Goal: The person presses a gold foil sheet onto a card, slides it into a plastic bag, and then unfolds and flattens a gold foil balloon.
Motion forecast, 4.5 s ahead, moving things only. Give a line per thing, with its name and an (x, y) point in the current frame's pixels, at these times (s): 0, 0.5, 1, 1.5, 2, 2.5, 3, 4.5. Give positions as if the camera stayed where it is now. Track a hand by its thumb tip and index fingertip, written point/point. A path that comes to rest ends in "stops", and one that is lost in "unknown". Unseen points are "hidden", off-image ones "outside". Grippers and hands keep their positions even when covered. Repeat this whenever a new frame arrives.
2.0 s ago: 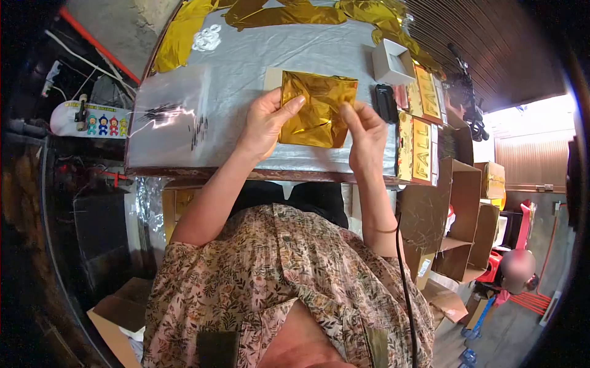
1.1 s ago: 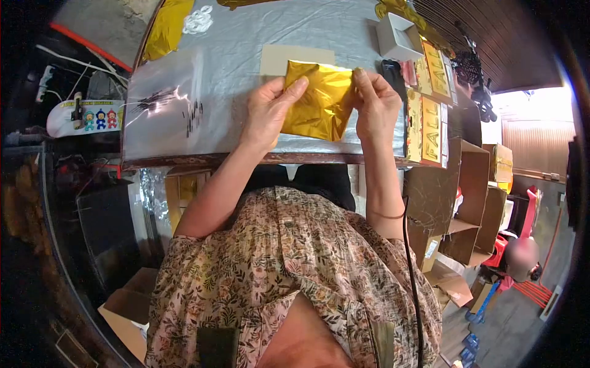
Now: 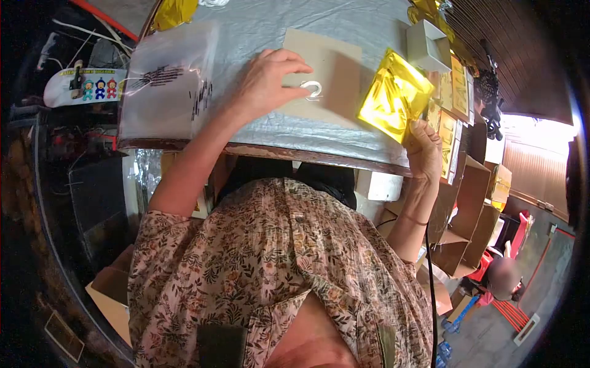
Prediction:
folded gold foil sheet: (395, 96) (361, 79) (341, 71) (347, 76) (352, 54) (325, 71) (322, 75) (324, 77)
small white ribbon coil: (311, 89) (315, 75) (315, 75) (315, 75) (315, 75) hidden hidden hidden
left hand: (305, 89)/(308, 72) (301, 79)/(301, 44) (290, 118)/(286, 52) (290, 118)/(285, 53) (291, 119)/(285, 53) (292, 119)/(284, 50) (291, 114)/(285, 53) (336, 95)/(342, 52)
right hand: (414, 121)/(412, 122) (389, 101)/(385, 103) (364, 85)/(364, 90) (375, 93)/(373, 93) (378, 73)/(376, 72) (356, 85)/(355, 94) (348, 84)/(349, 89) (336, 102)/(343, 65)

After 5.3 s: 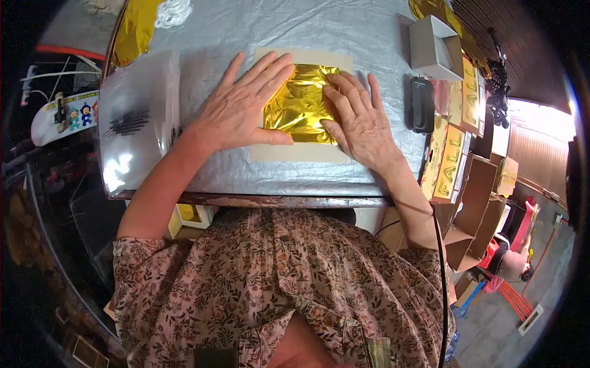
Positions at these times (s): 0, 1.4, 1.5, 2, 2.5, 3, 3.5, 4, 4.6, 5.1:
folded gold foil sheet: (301, 104) (307, 102) (306, 103) (308, 102) (309, 98) (337, 93) (389, 152) (404, 202) (409, 197) (381, 209)
beige backing card: (301, 106) (301, 106) (301, 106) (308, 99) (304, 99) (332, 99) (386, 157) (398, 198) (402, 190) (376, 201)
left hand: (288, 140)/(290, 66) (321, 142)/(327, 74) (319, 139)/(330, 74) (323, 143)/(326, 71) (325, 144)/(324, 66) (274, 67)/(261, 50) (363, 164)/(359, 153) (401, 106)/(393, 97) (431, 46)/(429, 44) (491, 109)/(488, 100)
right hand: (328, 122)/(327, 82) (329, 132)/(336, 75) (333, 133)/(344, 78) (355, 93)/(361, 99) (336, 102)/(342, 111) (366, 110)/(360, 107) (414, 171)/(404, 161) (422, 211)/(420, 204) (427, 208)/(426, 198) (407, 217)/(402, 215)

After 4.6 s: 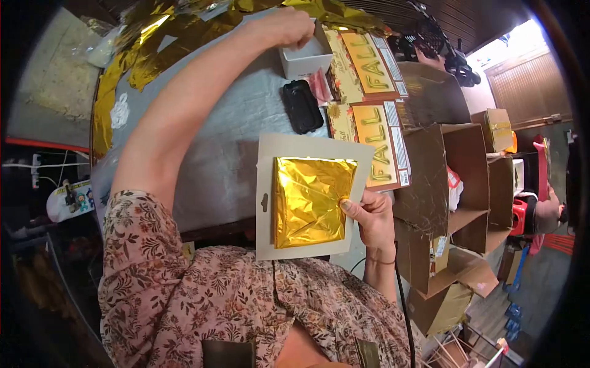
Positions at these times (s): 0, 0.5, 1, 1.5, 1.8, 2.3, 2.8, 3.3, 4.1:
folded gold foil sheet: (312, 201) (282, 223) (237, 251) (241, 219) (249, 190) (255, 159) (224, 208) (228, 204) (221, 175)
beige backing card: (309, 198) (281, 218) (236, 251) (233, 228) (200, 228) (187, 226) (209, 219) (221, 209) (214, 183)
left hand: (296, 48)/(297, 48) (284, 65)/(287, 59) (209, 220)/(210, 213) (152, 223)/(158, 187) (142, 243)/(162, 208) (150, 236)/(164, 203) (173, 237)/(181, 220) (164, 244)/(169, 234) (116, 214)/(115, 210)
right hand: (341, 205)/(338, 196) (315, 223)/(314, 223) (261, 253)/(259, 245) (266, 230)/(261, 224) (270, 206)/(263, 197) (278, 199)/(261, 167) (249, 213)/(246, 206) (249, 207)/(245, 204) (242, 182)/(239, 178)

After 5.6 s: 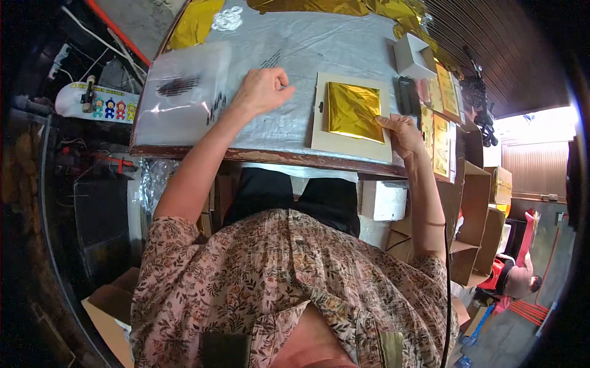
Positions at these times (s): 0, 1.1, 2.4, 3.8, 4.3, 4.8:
folded gold foil sheet: (355, 111) (341, 95) (321, 90) (320, 100) (340, 79) (328, 91)
beige backing card: (351, 116) (339, 98) (319, 94) (318, 104) (336, 82) (324, 96)
clear plastic bag: (265, 92) (268, 93) (280, 96) (308, 103) (328, 81) (319, 95)
left hand: (292, 90)/(281, 86) (298, 91)/(288, 92) (309, 93)/(297, 94) (330, 69)/(334, 63) (278, 120)/(285, 125) (295, 72)/(316, 67)
right hand: (378, 118)/(375, 119) (363, 101)/(367, 108) (341, 95)/(343, 99) (341, 104)/(340, 111) (366, 90)/(362, 92) (360, 102)/(355, 104)

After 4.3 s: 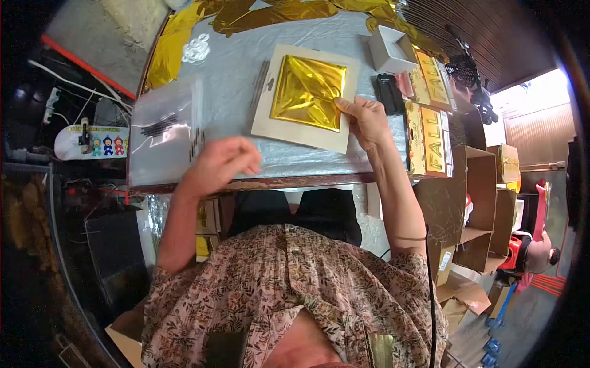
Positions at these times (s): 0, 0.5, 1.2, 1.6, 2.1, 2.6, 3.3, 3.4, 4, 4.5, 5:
folded gold foil sheet: (309, 93) (296, 111) (279, 119) (272, 121) (261, 124) (271, 117) (311, 124) (309, 135) (312, 111) (306, 114) (306, 118)
beige backing card: (305, 98) (294, 116) (279, 122) (268, 126) (261, 127) (270, 119) (310, 126) (307, 137) (308, 112) (304, 114) (304, 118)
clear plastic bag: (297, 98) (288, 116) (272, 123) (261, 125) (259, 124) (268, 112) (311, 124) (308, 134) (310, 104) (305, 106) (306, 111)
left hand: (249, 151)/(259, 153) (260, 97)/(282, 87) (266, 111)/(286, 101) (266, 112)/(283, 105) (283, 112)/(302, 98) (282, 121)/(286, 107) (258, 32)/(267, 51) (275, 60)/(294, 55) (285, 77)/(293, 73) (273, 73)/(280, 73) (271, 73)/(281, 75)
right hand: (338, 99)/(334, 102) (329, 116)/(325, 118) (309, 123)/(314, 122) (306, 127)/(316, 129) (294, 130)/(296, 125) (306, 116)/(318, 119) (353, 114)/(364, 108) (346, 120)/(358, 112) (364, 81)/(357, 83) (353, 83)/(349, 82) (351, 92)/(344, 88)

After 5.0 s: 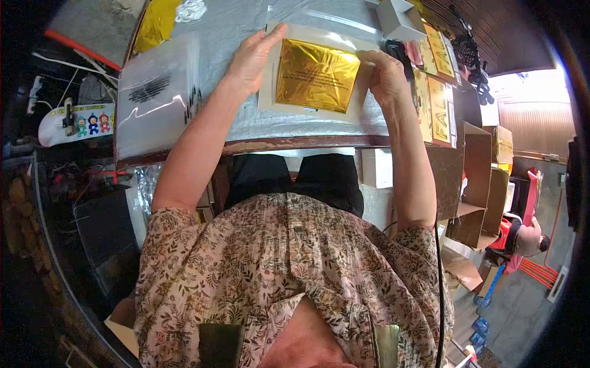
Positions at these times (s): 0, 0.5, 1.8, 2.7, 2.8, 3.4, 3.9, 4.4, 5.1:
folded gold foil sheet: (316, 75) (314, 75) (302, 77) (301, 74) (302, 77) (299, 82) (299, 84) (305, 85) (299, 87)
beige backing card: (314, 75) (314, 73) (301, 76) (300, 72) (301, 75) (298, 80) (298, 82) (302, 83) (294, 85)
clear plastic bag: (316, 68) (316, 68) (302, 72) (301, 68) (301, 71) (298, 76) (298, 76) (302, 77) (295, 80)
left hand: (282, 25)/(289, 30) (279, 25)/(285, 30) (285, 86)/(279, 50) (270, 26)/(269, 27) (271, 30)/(269, 29) (264, 40)/(272, 31) (268, 32)/(269, 31) (269, 33)/(273, 38) (273, 37)/(279, 35)
right hand: (364, 52)/(356, 48) (358, 47)/(355, 51) (339, 68)/(342, 43) (337, 36)/(336, 21) (336, 41)/(333, 34) (336, 46)/(333, 40) (337, 42)/(337, 46) (339, 39)/(337, 42) (330, 33)/(327, 20)

